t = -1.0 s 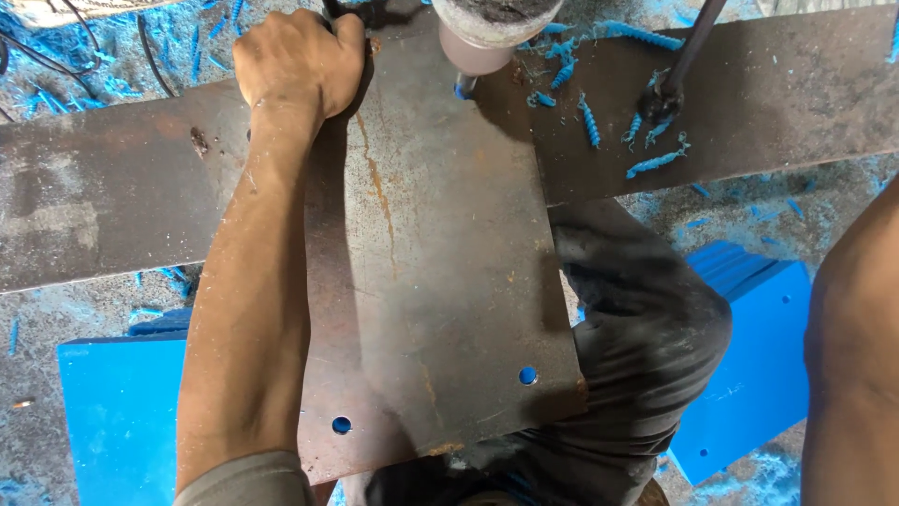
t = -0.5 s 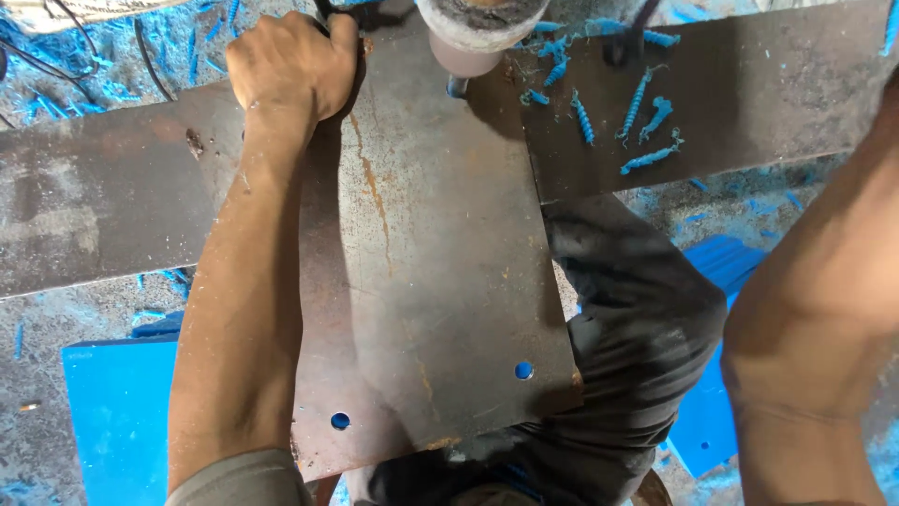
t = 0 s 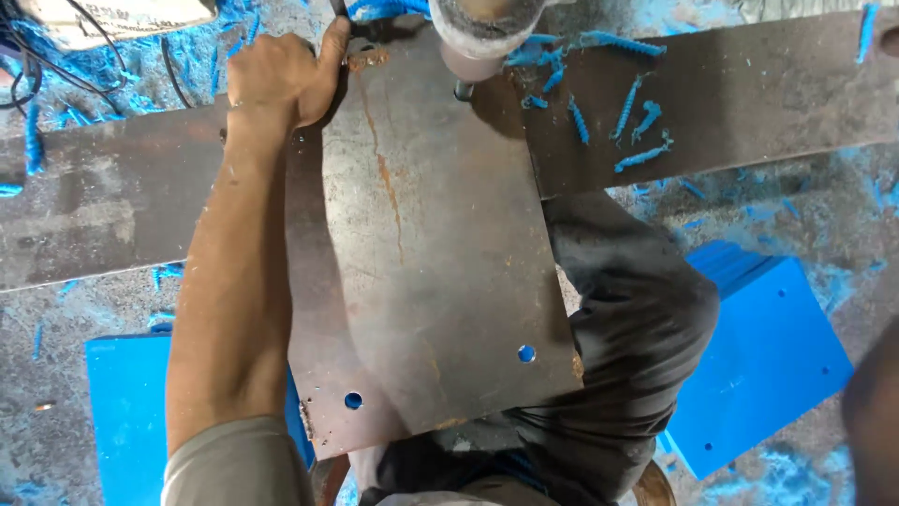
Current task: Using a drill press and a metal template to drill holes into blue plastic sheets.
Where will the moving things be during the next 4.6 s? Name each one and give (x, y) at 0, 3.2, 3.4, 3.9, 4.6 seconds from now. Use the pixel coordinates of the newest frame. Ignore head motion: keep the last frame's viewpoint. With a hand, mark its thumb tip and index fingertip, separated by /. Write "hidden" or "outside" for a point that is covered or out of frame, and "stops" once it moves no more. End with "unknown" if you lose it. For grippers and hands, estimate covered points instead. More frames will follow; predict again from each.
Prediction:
rusty metal template plate: (410, 236) (358, 292) (343, 295) (337, 318) (286, 351)
left hand: (342, 26)/(303, 69) (223, 319)/(181, 294) (257, 391)/(227, 360) (243, 393)/(217, 344) (189, 410)/(162, 352)

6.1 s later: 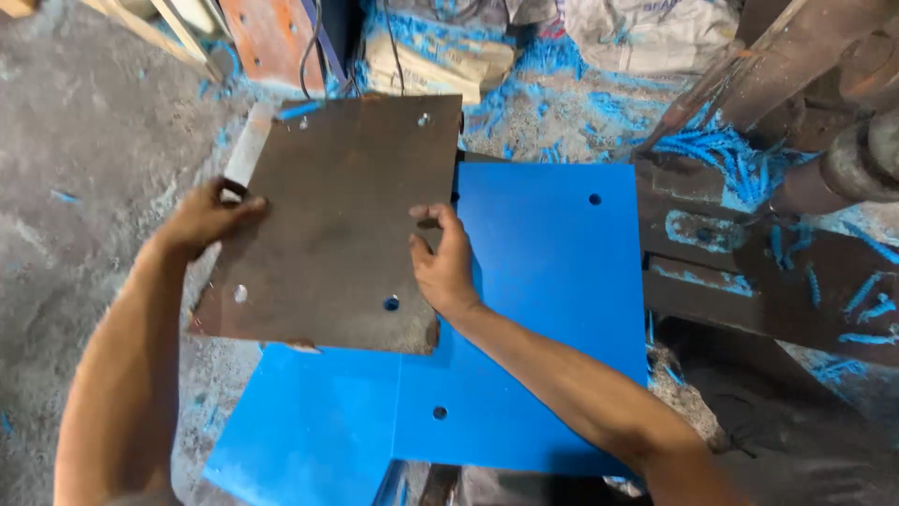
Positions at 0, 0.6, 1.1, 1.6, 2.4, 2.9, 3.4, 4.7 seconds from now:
rusty metal template plate: (344, 218) (336, 193) (346, 188) (357, 190) (418, 232) stops
blue plastic sheet with four holes: (527, 309) (530, 300) (572, 393) (564, 448) (588, 464) outside outside outside
left hand: (265, 204)/(249, 193) (260, 169)/(226, 175) (264, 164)/(230, 168) (276, 168)/(213, 169) outside/(478, 461) outside outside outside
right hand: (414, 233)/(423, 212) (622, 355)/(647, 331) (682, 501)/(698, 468) outside outside outside outside outside

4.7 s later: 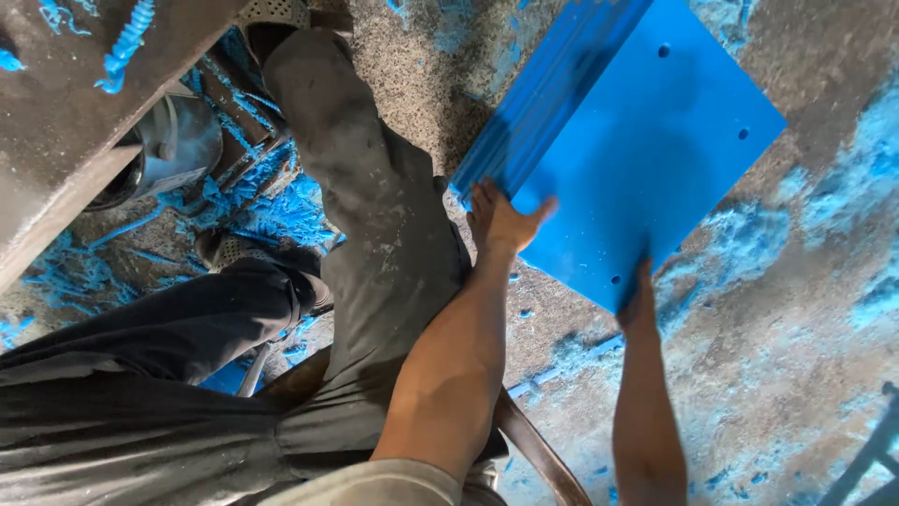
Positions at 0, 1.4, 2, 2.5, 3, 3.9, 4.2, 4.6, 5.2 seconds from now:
blue plastic sheet with four holes: (649, 155) (518, 272) stops
undrilled blue plastic sheet: hidden (154, 504) outside outside outside outside outside stops
left hand: (549, 194)/(482, 174) outside outside unknown
right hand: (655, 255)/(638, 241) (154, 433)/(152, 411) (143, 438)/(154, 398) outside outside (295, 369)/(330, 329) outside outside outside

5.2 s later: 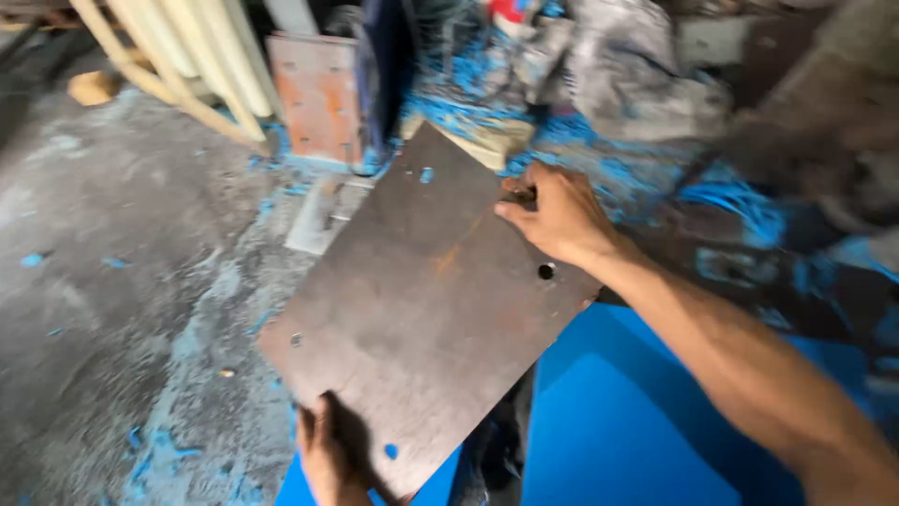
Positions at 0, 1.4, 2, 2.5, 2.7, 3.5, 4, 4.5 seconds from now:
rusty metal template plate: (421, 302) (706, 477) (723, 493) (700, 464) (697, 469) (721, 492) (727, 505) outside
undrilled blue plastic sheet: (660, 422) (660, 422) (660, 422) (660, 422) (660, 422) (623, 402) (631, 410) (639, 429)
left hand: (322, 400)/(314, 387) (591, 423)/(581, 397) (576, 430)/(548, 407) (564, 413)/(539, 392) (561, 423)/(519, 387) (577, 434)/(560, 420) (601, 469)/(564, 432) (609, 460)/(553, 413)
right hand: (508, 209)/(527, 193) outside outside outside outside outside outside outside

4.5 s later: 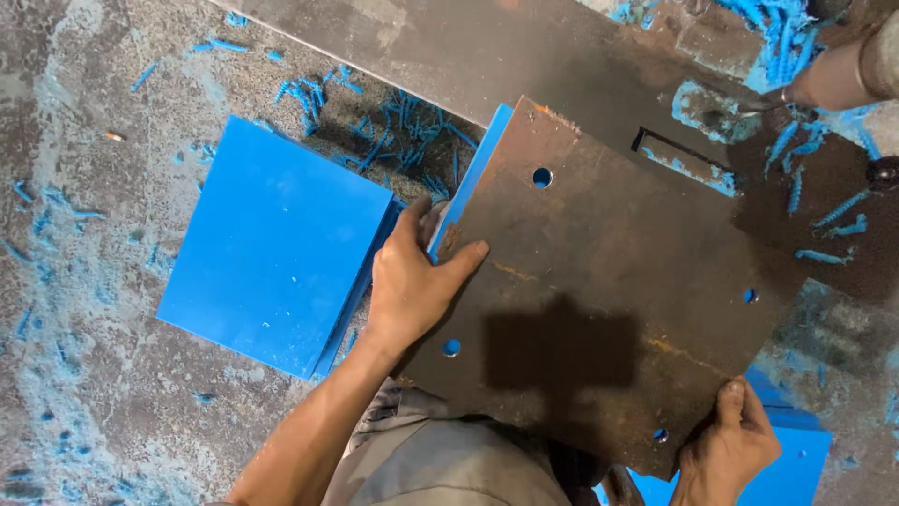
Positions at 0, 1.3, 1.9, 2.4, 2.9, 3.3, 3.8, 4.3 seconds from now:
rusty metal template plate: (597, 302) (593, 285) (588, 283) (608, 286) (495, 288) (545, 296) (556, 294) (559, 294)
undrilled blue plastic sheet: (475, 176) (462, 177) (452, 202) (453, 232) (348, 261) (418, 245) (421, 241) (414, 237)
left hand: (476, 242)/(421, 197) (455, 297)/(415, 242) (461, 314)/(418, 295) (428, 403)/(415, 329) (428, 345)/(403, 313) (436, 349)/(422, 329) (433, 360)/(422, 339) (423, 377)/(416, 330)
right hand: (731, 380)/(731, 366) (718, 360)/(721, 351) (723, 361)/(717, 358) (743, 359)/(734, 355) (714, 341)/(727, 329) (540, 130)/(553, 112) (548, 124)/(555, 119) (689, 302)/(747, 280)

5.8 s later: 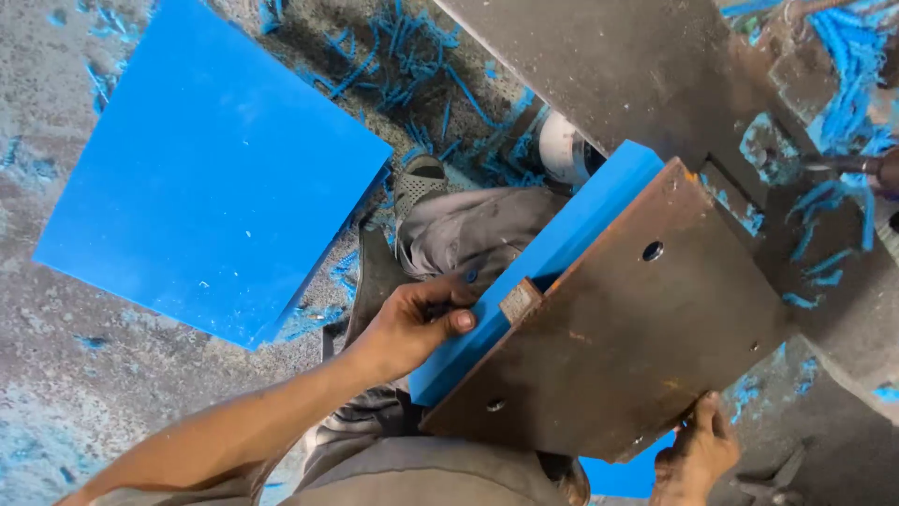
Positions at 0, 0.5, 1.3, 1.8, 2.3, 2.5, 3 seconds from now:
rusty metal template plate: (639, 344) (657, 325) (596, 307) (589, 326) (583, 309) (578, 308) (562, 318)
undrilled blue plastic sheet: (537, 267) (553, 225) (561, 183) (546, 226) (539, 212) (534, 216) (523, 228)
left hand: (475, 326)/(472, 318) (538, 373)/(452, 301) (551, 283)/(485, 186) (388, 362)/(388, 325) (447, 343)/(441, 335) (448, 356)/(444, 348) (443, 353)/(441, 345)
right hand: (712, 387)/(701, 382) (678, 378)/(727, 372) (605, 301)/(623, 268) (623, 210)/(683, 176) (694, 102)/(695, 109) (687, 99)/(684, 98) (675, 125)/(684, 103)

